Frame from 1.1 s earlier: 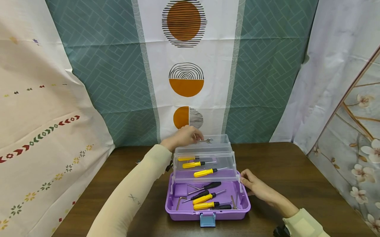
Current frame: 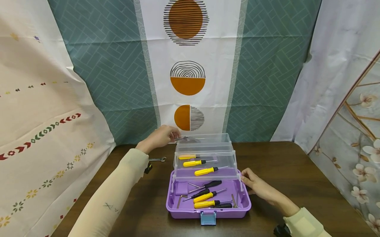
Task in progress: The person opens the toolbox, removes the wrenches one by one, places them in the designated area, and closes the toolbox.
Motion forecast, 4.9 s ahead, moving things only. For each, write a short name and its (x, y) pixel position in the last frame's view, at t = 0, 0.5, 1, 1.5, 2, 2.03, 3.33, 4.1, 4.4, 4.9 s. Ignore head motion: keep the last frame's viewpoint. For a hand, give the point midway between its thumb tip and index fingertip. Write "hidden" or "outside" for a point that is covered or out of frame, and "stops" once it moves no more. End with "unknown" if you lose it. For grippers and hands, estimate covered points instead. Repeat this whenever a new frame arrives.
small silver wrench: (177, 139) (166, 142) (160, 145) (155, 153) (153, 162) (153, 162) (152, 166) stops
left hand: (172, 138) (163, 141) (157, 146) (152, 153) (149, 162) (149, 162) (149, 167) (150, 167) (150, 167) (158, 162)

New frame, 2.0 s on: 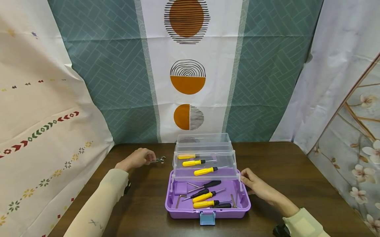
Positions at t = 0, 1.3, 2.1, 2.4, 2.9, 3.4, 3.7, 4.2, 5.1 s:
left hand: (148, 162) (148, 166) (149, 167) (149, 167) (157, 161) (165, 155) (167, 150) (169, 148) (173, 148)

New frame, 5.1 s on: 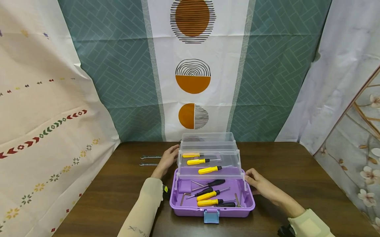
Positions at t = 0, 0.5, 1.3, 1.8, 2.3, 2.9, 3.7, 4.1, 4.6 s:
right hand: (242, 178) (244, 154) (233, 148) (233, 149) (233, 149) (234, 148) (235, 144) (237, 140) (238, 139)

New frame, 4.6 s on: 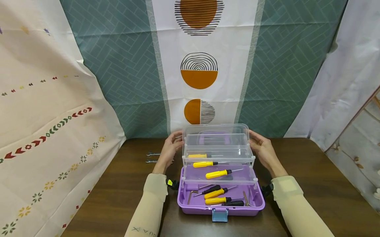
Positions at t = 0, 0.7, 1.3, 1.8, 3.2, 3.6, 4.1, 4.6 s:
left hand: (182, 137) (181, 136) (180, 136) (181, 131) (200, 131) (200, 132) (200, 134) (200, 139)
right hand: (246, 136) (248, 135) (249, 135) (250, 137) (252, 139) (246, 129) (236, 132) (237, 138)

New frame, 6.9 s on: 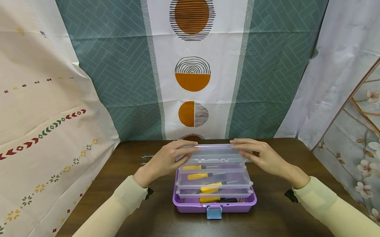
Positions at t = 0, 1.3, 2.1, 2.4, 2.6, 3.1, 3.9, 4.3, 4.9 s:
left hand: (193, 154) (194, 182) (194, 197) (194, 198) (193, 197) (193, 198) (193, 198) (194, 199) (213, 219)
right hand: (235, 152) (237, 183) (238, 198) (238, 198) (238, 199) (238, 199) (235, 195) stops

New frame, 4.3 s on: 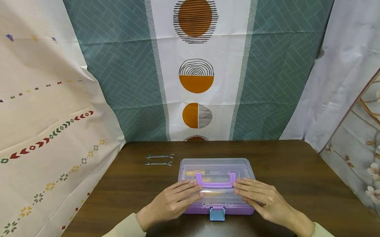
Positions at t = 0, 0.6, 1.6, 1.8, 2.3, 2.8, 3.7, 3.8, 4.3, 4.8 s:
left hand: (196, 200) (215, 220) (228, 235) (227, 233) (224, 229) outside (227, 219) (226, 217) (223, 211) (223, 207)

